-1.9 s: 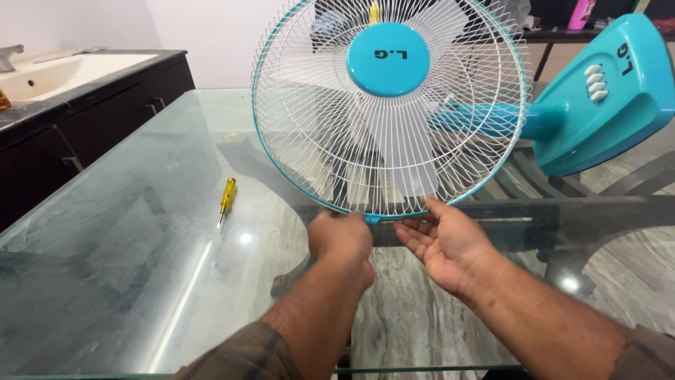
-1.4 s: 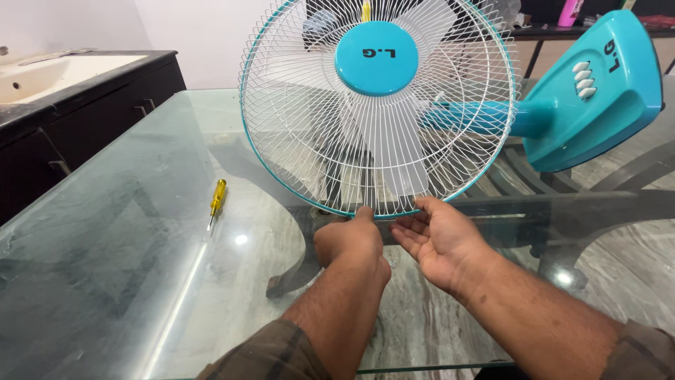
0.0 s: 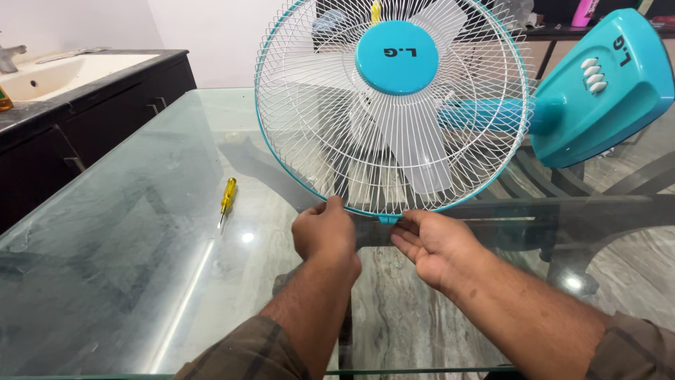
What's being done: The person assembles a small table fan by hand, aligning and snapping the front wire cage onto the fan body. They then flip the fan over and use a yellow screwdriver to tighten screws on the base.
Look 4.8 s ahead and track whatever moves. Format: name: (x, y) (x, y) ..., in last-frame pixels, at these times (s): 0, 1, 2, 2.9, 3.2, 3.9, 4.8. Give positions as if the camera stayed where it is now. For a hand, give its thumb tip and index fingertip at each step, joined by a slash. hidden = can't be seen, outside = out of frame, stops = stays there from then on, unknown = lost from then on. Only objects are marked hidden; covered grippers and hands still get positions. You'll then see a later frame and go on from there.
turquoise table fan with white wire cage: (427, 98) (431, 99) (432, 99) (428, 99) (432, 103) (431, 101) (441, 104)
left hand: (336, 200)/(335, 204) (343, 197)/(343, 203) (344, 195)/(344, 196) (304, 182)/(302, 180) (305, 186)/(304, 182) (281, 166)/(287, 171) (271, 173)/(294, 196)
right hand: (409, 214)/(401, 213) (409, 214)/(405, 212) (411, 214)/(402, 212) (506, 171)/(503, 170) (505, 173)/(500, 170) (512, 174)/(507, 173) (555, 161)/(519, 161)

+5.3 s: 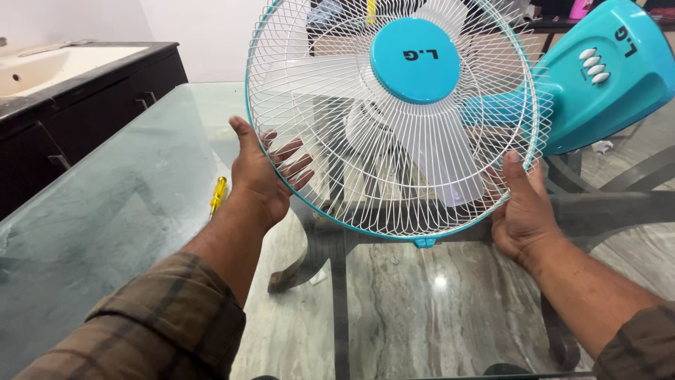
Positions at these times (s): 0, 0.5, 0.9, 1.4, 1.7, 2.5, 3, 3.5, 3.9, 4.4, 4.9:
left hand: (233, 125)/(275, 135) (241, 120)/(278, 133) (239, 121)/(277, 134) (268, 164)/(306, 166) (269, 163)/(306, 164) (268, 165)/(305, 164) (332, 180)/(288, 167) (331, 178)/(291, 168) (338, 179)/(287, 154) (326, 170)/(279, 155) (292, 92)/(239, 90)
right hand: (510, 156)/(515, 144) (512, 153)/(513, 139) (508, 154)/(509, 140) (556, 147)/(495, 141) (539, 126)/(483, 132) (539, 138)/(489, 139) (537, 147)/(486, 148) (504, 159)/(478, 160) (503, 159)/(478, 159) (502, 160)/(477, 156) (533, 91)/(501, 102)

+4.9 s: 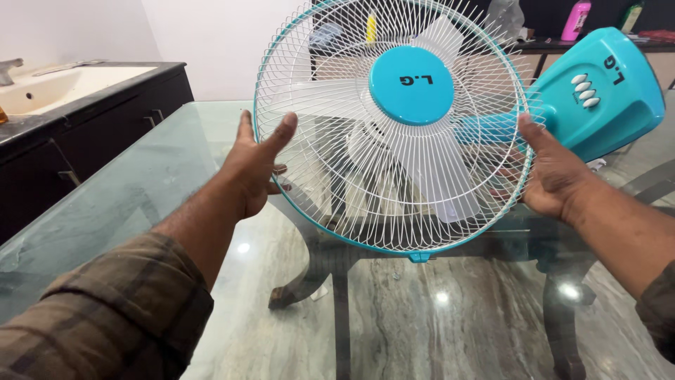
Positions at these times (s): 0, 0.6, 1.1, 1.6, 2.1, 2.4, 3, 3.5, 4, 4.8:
turquoise table fan with white wire cage: (436, 123) (433, 122) (428, 119) (423, 119) stops
left hand: (295, 117)/(244, 115) (295, 133)/(251, 136) (373, 206)/(337, 197) (351, 193)/(338, 198) (288, 188)/(297, 215) (282, 197)/(292, 202) (298, 207)/(294, 201) (299, 209)/(295, 202) (312, 211)/(288, 199) (330, 225)/(282, 202)
right hand: (523, 115)/(493, 124) (523, 129)/(497, 132) (482, 172)/(461, 174) (477, 186)/(450, 188) (506, 185)/(471, 191) (494, 197)/(479, 197) (488, 207)/(481, 201) (479, 207)/(478, 197) (461, 217)/(477, 194) (451, 221)/(460, 198)

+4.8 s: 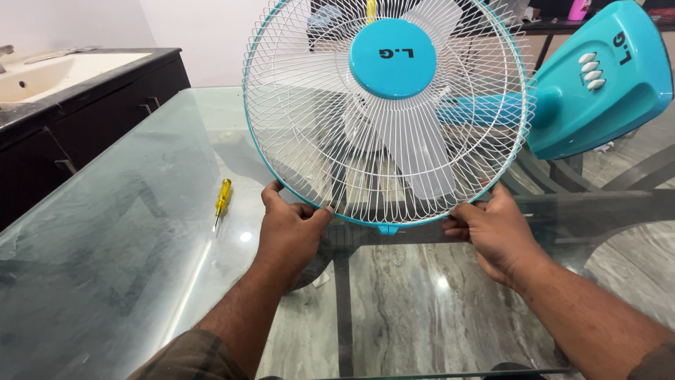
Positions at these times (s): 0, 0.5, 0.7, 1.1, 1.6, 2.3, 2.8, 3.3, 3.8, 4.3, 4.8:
yellow screwdriver: (221, 202) (221, 202) (221, 202) (225, 198) (231, 72) (458, 126) (523, 163) (517, 170) (517, 176) (528, 171) (536, 190)
left hand: (328, 211)/(279, 188) (343, 216)/(306, 198) (295, 201)/(284, 196) (215, 225)/(213, 217) (217, 105)/(221, 99) (361, 140)/(333, 80) (325, 173)/(262, 138) (322, 182)/(308, 177) (323, 186)/(309, 181) (324, 187)/(294, 186) (296, 159)/(242, 149)
right hand: (452, 206)/(461, 182) (450, 205)/(460, 188) (452, 207)/(462, 189) (454, 206)/(463, 189) (515, 131)/(545, 110) (455, 137)/(465, 128) (504, 155)/(511, 171) (512, 170)/(496, 191) (509, 176)/(495, 196) (520, 174)/(500, 195) (547, 162)/(522, 181)

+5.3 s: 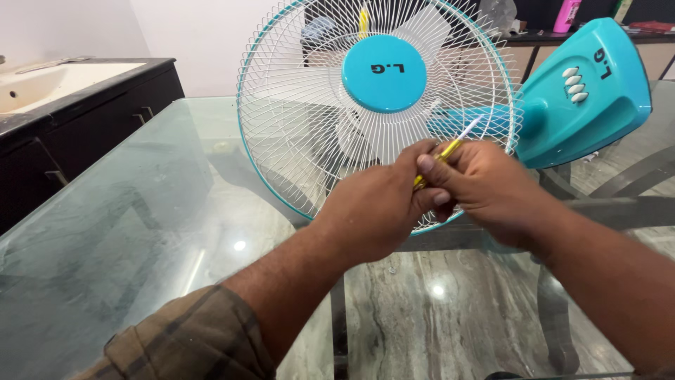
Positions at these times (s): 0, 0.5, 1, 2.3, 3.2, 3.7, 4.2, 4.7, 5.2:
turquoise table fan with white wire cage: (415, 113) (415, 113) (408, 116) (412, 115) (412, 116) (412, 117) (410, 110) (390, 110) (395, 114)
yellow screwdriver: (443, 156) (212, 141) (245, 199) (276, 115) (540, 207) (492, 225) (484, 227) (458, 231) (552, 219)
left hand: (445, 191)/(431, 138) (226, 126)/(230, 147) (254, 178)/(271, 184) (285, 117)/(284, 142) (247, 166)/(262, 177) (254, 179)/(294, 190) (274, 188)/(282, 182) (281, 187)/(300, 188) (291, 195)/(298, 187)
right hand: (425, 158)/(420, 189) (484, 143)/(531, 125) (501, 161)/(464, 166) (520, 117)/(521, 119) (520, 153)/(525, 179) (512, 161)/(466, 188) (507, 165)/(464, 203) (460, 173)/(431, 201) (533, 172)/(542, 182)

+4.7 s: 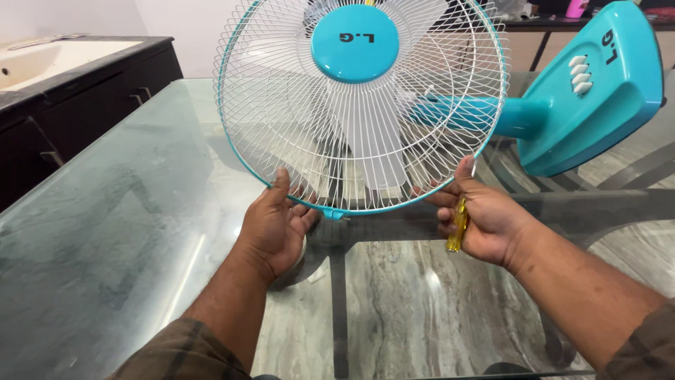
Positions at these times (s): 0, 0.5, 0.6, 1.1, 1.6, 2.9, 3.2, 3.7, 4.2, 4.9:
yellow screwdriver: (461, 216) (558, 207) (568, 220) (581, 203) (604, 183) (454, 189) (277, 144) (188, 205) (192, 210) (197, 216)
left hand: (279, 168)/(299, 170) (289, 177)/(297, 170) (290, 178)/(296, 171) (303, 181)/(292, 181) (296, 179)/(264, 172) (454, 219)/(431, 209) (291, 156)/(283, 160) (193, 220)/(175, 223) (198, 226)/(174, 228) (327, 197)/(275, 180)
right hand: (465, 157)/(433, 186) (540, 157)/(550, 168) (570, 167)/(580, 176) (578, 152)/(580, 157) (577, 164)/(578, 167) (471, 138)/(441, 176) (477, 187)/(503, 176) (556, 183)/(582, 188) (551, 189)/(572, 195) (567, 148)/(589, 141)

